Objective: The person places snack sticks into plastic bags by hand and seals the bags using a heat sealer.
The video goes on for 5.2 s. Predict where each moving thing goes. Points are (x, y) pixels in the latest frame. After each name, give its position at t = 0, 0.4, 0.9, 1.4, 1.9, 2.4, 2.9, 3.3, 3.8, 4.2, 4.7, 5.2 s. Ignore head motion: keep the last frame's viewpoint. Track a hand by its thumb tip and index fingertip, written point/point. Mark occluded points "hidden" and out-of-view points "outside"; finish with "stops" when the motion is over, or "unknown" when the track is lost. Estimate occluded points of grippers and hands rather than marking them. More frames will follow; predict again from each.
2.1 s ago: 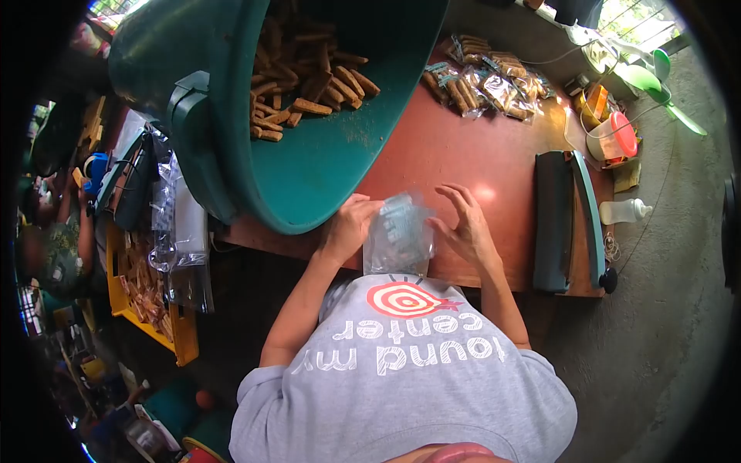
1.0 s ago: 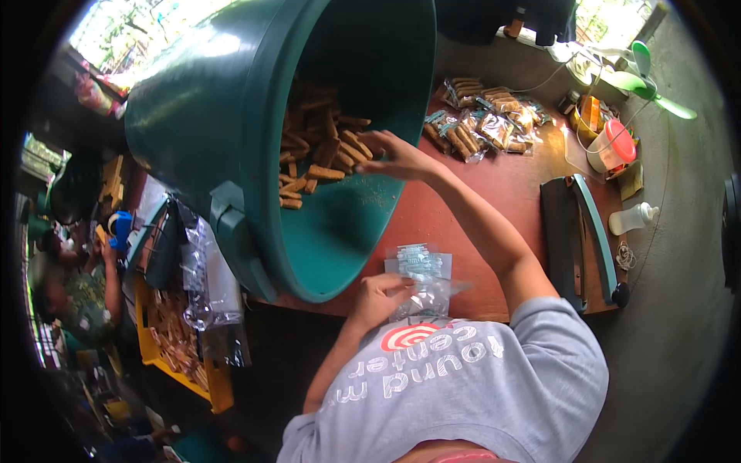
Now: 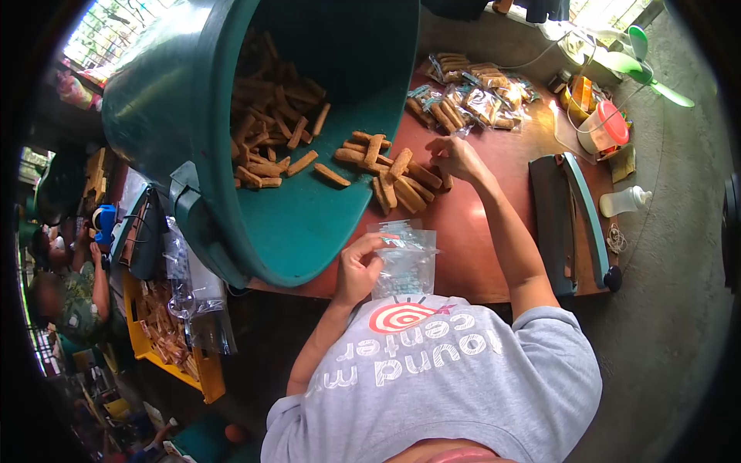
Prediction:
clear plastic bag: (405, 252) (406, 252) (407, 255) (406, 254) (407, 254) (406, 254) (405, 257) (400, 269) (407, 250) (421, 180) (448, 184) (458, 184)
bunch of snack sticks: (431, 174) (437, 161) (444, 173) (438, 182) (412, 200) (436, 196) (410, 202) (387, 203) (437, 200) (464, 193) (473, 209) (473, 206)
left hand: (374, 261)/(393, 246) (376, 258)/(393, 246) (376, 263)/(394, 249) (377, 264)/(394, 252) (378, 265)/(398, 250) (375, 264)/(394, 251) (375, 265)/(393, 252) (369, 271)/(387, 258) (381, 257)/(399, 243) (417, 193)/(414, 167) (452, 206)/(466, 185) (465, 217)/(479, 191)
right hand: (433, 161)/(428, 146) (432, 165)/(439, 160) (435, 186)/(446, 170) (433, 201)/(441, 172) (414, 219)/(421, 191) (435, 216)/(440, 181) (412, 213)/(416, 186) (387, 233)/(401, 193) (435, 223)/(447, 188) (456, 214)/(477, 173) (470, 228)/(489, 177) (472, 220)/(479, 169)

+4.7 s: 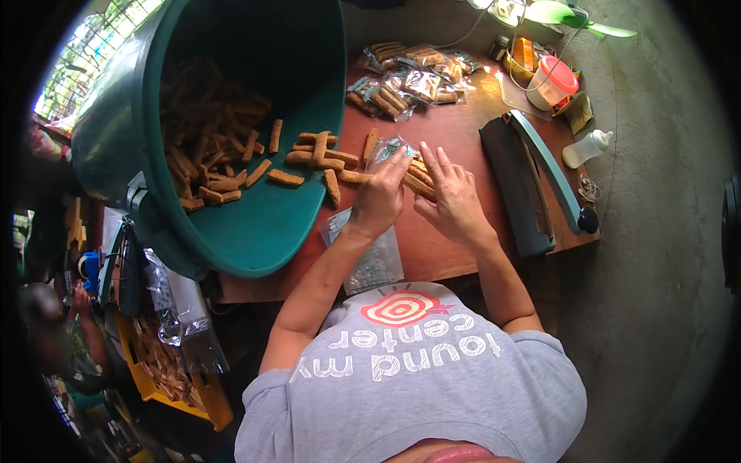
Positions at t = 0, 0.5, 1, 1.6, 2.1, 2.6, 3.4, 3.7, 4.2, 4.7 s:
clear plastic bag: (391, 160) (402, 158) (423, 173) (450, 207) (455, 201) (502, 198) (519, 197) (518, 195) (514, 194) (432, 205)
bunch of snack sticks: (419, 178) (421, 176) (426, 179) (451, 213) (453, 203) (497, 200) (517, 195) (516, 195) (513, 194) (432, 203)
left hand: (400, 181)/(409, 157) (416, 190)/(426, 162) (424, 183)/(436, 148) (448, 207)/(456, 194) (455, 201)/(461, 190) (489, 195)/(500, 183) (515, 176)/(518, 184) (516, 182)/(516, 190) (512, 187)/(510, 188) (419, 213)/(418, 197)
right hand: (421, 198)/(428, 143) (425, 191)/(418, 139) (454, 193)/(435, 178) (451, 185)/(453, 177) (467, 183)/(466, 176) (585, 201)/(585, 195) (568, 215)/(566, 200) (568, 216)/(566, 202) (571, 213)/(571, 201) (441, 201)/(442, 192)

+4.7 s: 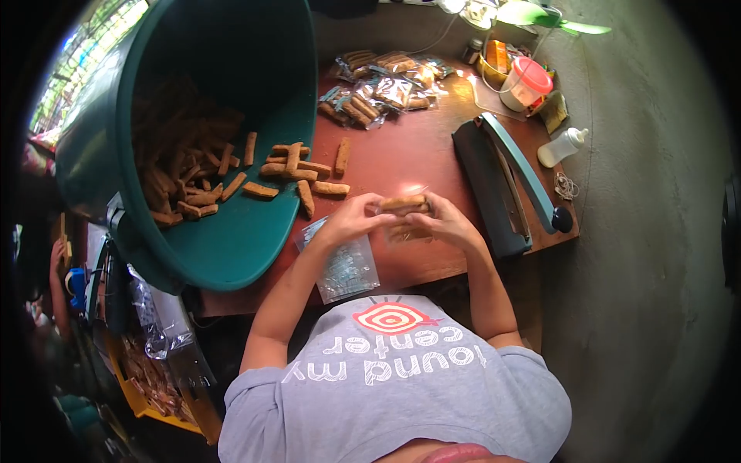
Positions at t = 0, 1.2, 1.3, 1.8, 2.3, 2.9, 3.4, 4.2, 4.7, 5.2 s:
clear plastic bag: (404, 212) (363, 81) stops
clear plastic bag: hidden (345, 233) (349, 240) (355, 249) (354, 250) (345, 251) stops
bunch of snack sticks: (404, 210) (363, 81) stops
bunch of snack sticks: hidden hidden hidden hidden hidden (338, 149) (333, 192) (312, 203) (319, 173) (333, 169)
left hand: (391, 221)/(390, 205) (328, 225)/(320, 211) (327, 225)/(323, 216) (339, 219)/(338, 220) (316, 208)/(335, 232) (320, 258)/(329, 248) (317, 264)/(327, 252) stops
right hand: (412, 208)/(413, 198) (349, 221)/(349, 212) (353, 225)/(354, 221) (352, 218)/(356, 219) (357, 198)/(371, 228) (349, 158)/(347, 150) (342, 199)/(337, 188) (330, 218)/(313, 205) (315, 189)/(313, 167) (341, 187)/(335, 157)

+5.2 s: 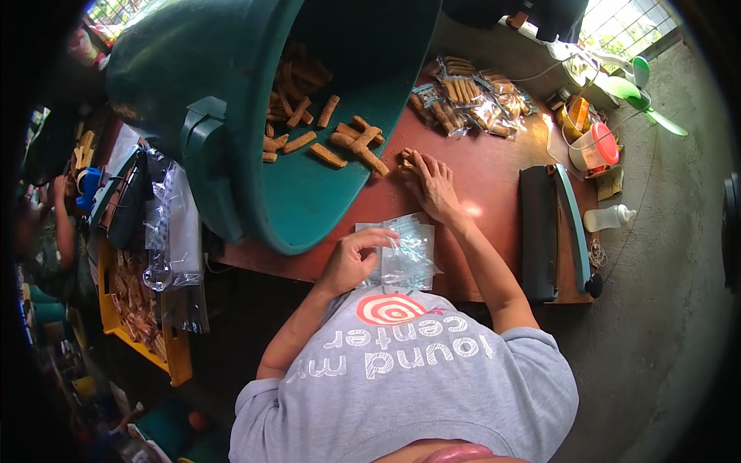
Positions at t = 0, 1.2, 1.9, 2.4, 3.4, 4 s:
clear plastic bag: (406, 248) (413, 246) (420, 174) (430, 167) (425, 178) (445, 214)
bunch of snack sticks: (409, 163) (424, 177) (449, 202) (456, 194) (459, 194) (453, 204)
left hand: (372, 255)/(387, 250) (383, 244)/(404, 232) (421, 187)/(429, 161) (438, 201)/(459, 171) (443, 197)/(452, 174) (460, 209)/(458, 209)
right hand: (410, 183)/(415, 153) (420, 198)/(437, 164) (446, 229)/(471, 175) (449, 210)/(471, 169) (451, 204)/(466, 168) (464, 174)/(448, 165)

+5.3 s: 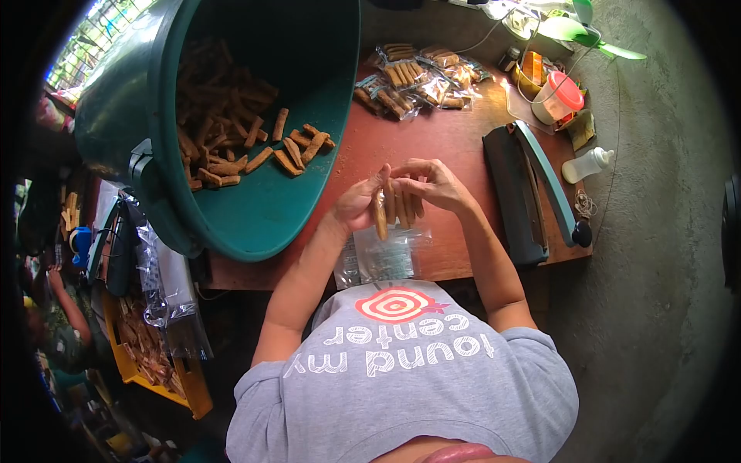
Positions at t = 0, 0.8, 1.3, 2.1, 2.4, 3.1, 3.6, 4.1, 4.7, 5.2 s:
clear plastic bag: (397, 208) (396, 198) (423, 222) (509, 196) (522, 197) (518, 198) (515, 198) (445, 210) (458, 70) (458, 70)
bunch of snack sticks: (396, 205) (395, 200) (424, 220) (504, 196) (519, 196) (516, 196) (514, 197) (445, 210) (458, 70) (458, 70)
left hand: (382, 165)/(410, 181) (398, 193)/(408, 192) (374, 162)/(425, 190) (502, 196)/(514, 187) (521, 188)/(527, 184) (514, 191)/(511, 191) (512, 196)/(510, 192) (422, 224)/(425, 201) (365, 221)/(364, 213) (368, 198)/(369, 198)
right hand: (396, 178)/(393, 179) (408, 175)/(408, 174) (432, 184)/(411, 180) (598, 208)/(605, 196) (594, 192)/(598, 183) (565, 223)/(566, 210) (573, 225)/(577, 212) (448, 208)/(449, 196) (387, 208)/(385, 192) (388, 198)/(386, 195)

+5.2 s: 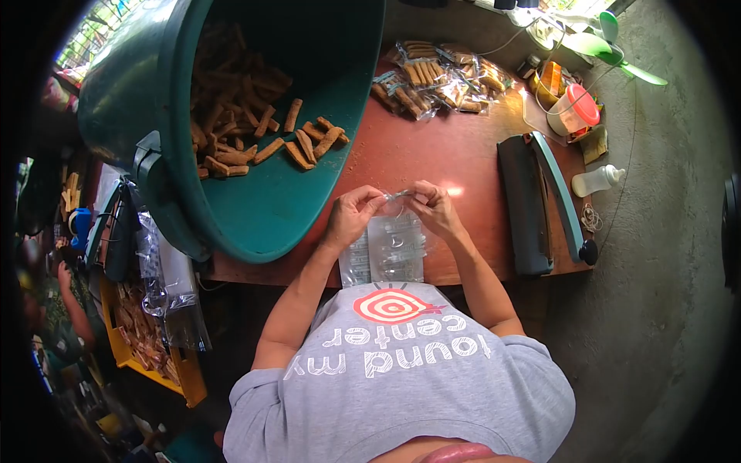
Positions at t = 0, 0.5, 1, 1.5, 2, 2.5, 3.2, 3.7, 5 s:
clear plastic bag: (396, 229) (387, 235) (387, 244) (387, 246) (387, 244) (390, 245) (388, 248) (382, 248) (378, 251)
bunch of snack sticks: (328, 137) (328, 137) (326, 136) (336, 147) (395, 123) (359, 150) (354, 161) (363, 145) (292, 156)
left hand: (382, 199)/(382, 199) (367, 182)/(376, 203) (363, 241)/(369, 232) (350, 244)/(369, 228) (351, 244)/(370, 227) (356, 246)/(375, 230) (353, 247)/(371, 230) (346, 250)/(362, 232) (344, 251)/(359, 235)
right hand: (401, 200)/(399, 197) (406, 188)/(399, 210) (331, 143)/(320, 133) (339, 156)/(329, 154) (388, 131)/(395, 123) (361, 161)/(370, 149) (355, 176)/(360, 158) (364, 155)/(365, 134) (292, 168)/(300, 146)

